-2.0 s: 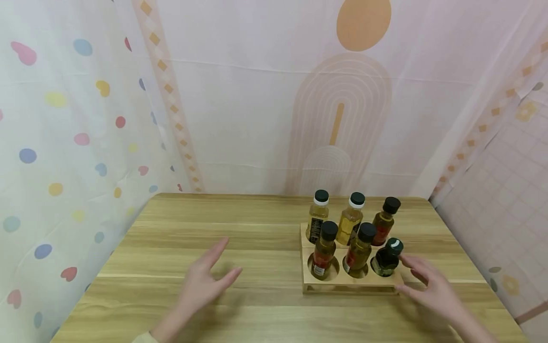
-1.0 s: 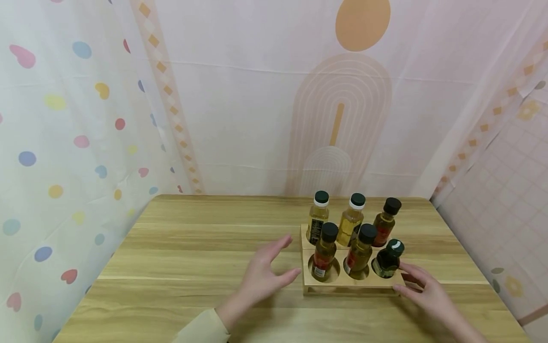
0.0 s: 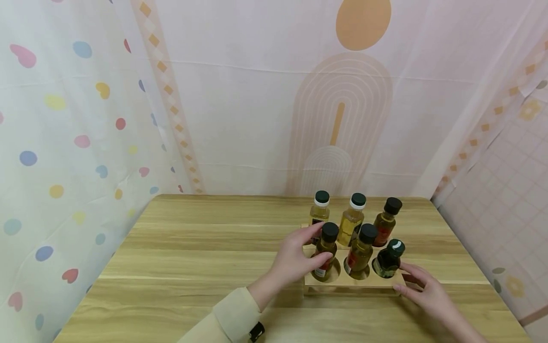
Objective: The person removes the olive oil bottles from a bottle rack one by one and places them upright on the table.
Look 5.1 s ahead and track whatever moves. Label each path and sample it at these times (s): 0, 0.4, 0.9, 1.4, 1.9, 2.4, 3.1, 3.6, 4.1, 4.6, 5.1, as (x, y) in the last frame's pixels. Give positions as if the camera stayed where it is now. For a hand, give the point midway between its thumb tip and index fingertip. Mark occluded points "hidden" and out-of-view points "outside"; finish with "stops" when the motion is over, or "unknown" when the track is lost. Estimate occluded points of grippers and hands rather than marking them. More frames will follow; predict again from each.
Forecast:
olive oil bottle with red label and black cap: (325, 252) (324, 252) (324, 251) (306, 234) (272, 226) (246, 223) (212, 216) (205, 216) stops
left hand: (315, 238) (318, 234) (316, 231) (293, 215) (260, 206) (232, 203) (197, 197) (188, 196) (188, 197) (188, 197) (181, 202)

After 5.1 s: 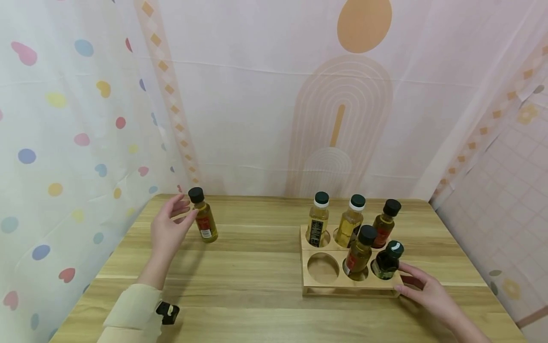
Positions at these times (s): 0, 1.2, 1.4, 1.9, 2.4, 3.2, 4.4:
left hand: (180, 202) (248, 235) (260, 237) (290, 233) (312, 242) (343, 240) (355, 234)

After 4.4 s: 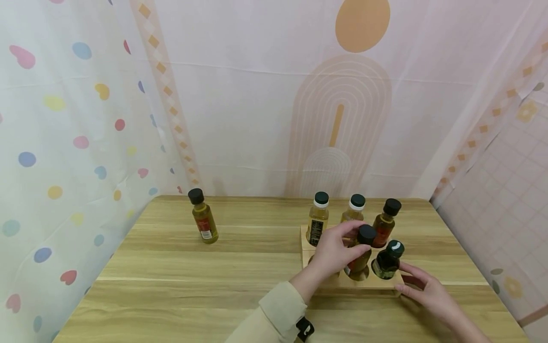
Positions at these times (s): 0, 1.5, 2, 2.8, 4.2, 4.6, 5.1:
olive oil bottle with red label and black cap: (360, 252) (307, 232) (275, 230) (217, 233) (195, 236) stops
left hand: (356, 234) (298, 210) (265, 210) (203, 212) (178, 215) (178, 214) (173, 215)

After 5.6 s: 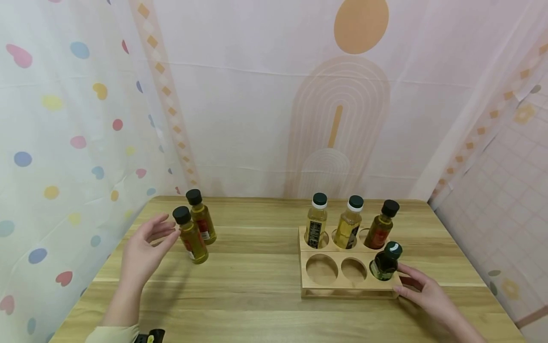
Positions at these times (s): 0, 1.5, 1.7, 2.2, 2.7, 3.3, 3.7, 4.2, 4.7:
left hand: (163, 222) (252, 245) (267, 247) (300, 256) (330, 260) (350, 260) (366, 256) (378, 253) (381, 248)

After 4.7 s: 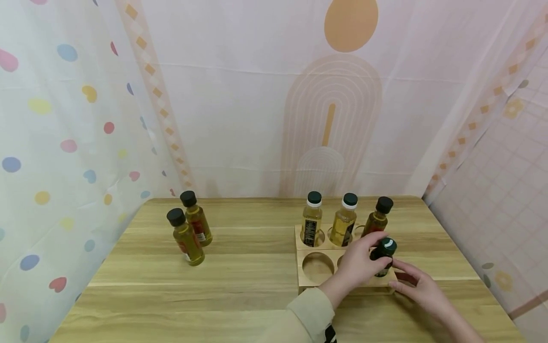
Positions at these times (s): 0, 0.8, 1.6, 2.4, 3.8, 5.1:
short dark green olive oil bottle: (382, 257) (383, 252) (349, 247) (300, 238) (222, 249) (178, 265)
left hand: (376, 244) (375, 235) (341, 231) (290, 221) (211, 232) (163, 248)

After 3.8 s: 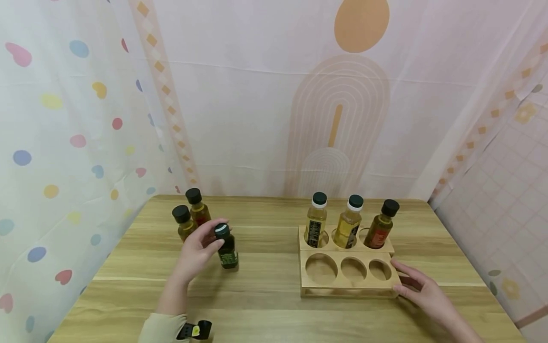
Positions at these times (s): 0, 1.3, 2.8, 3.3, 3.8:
short dark green olive oil bottle: (226, 247) (182, 261) stops
left hand: (215, 230) (168, 244) (161, 241) (171, 228) (205, 225)

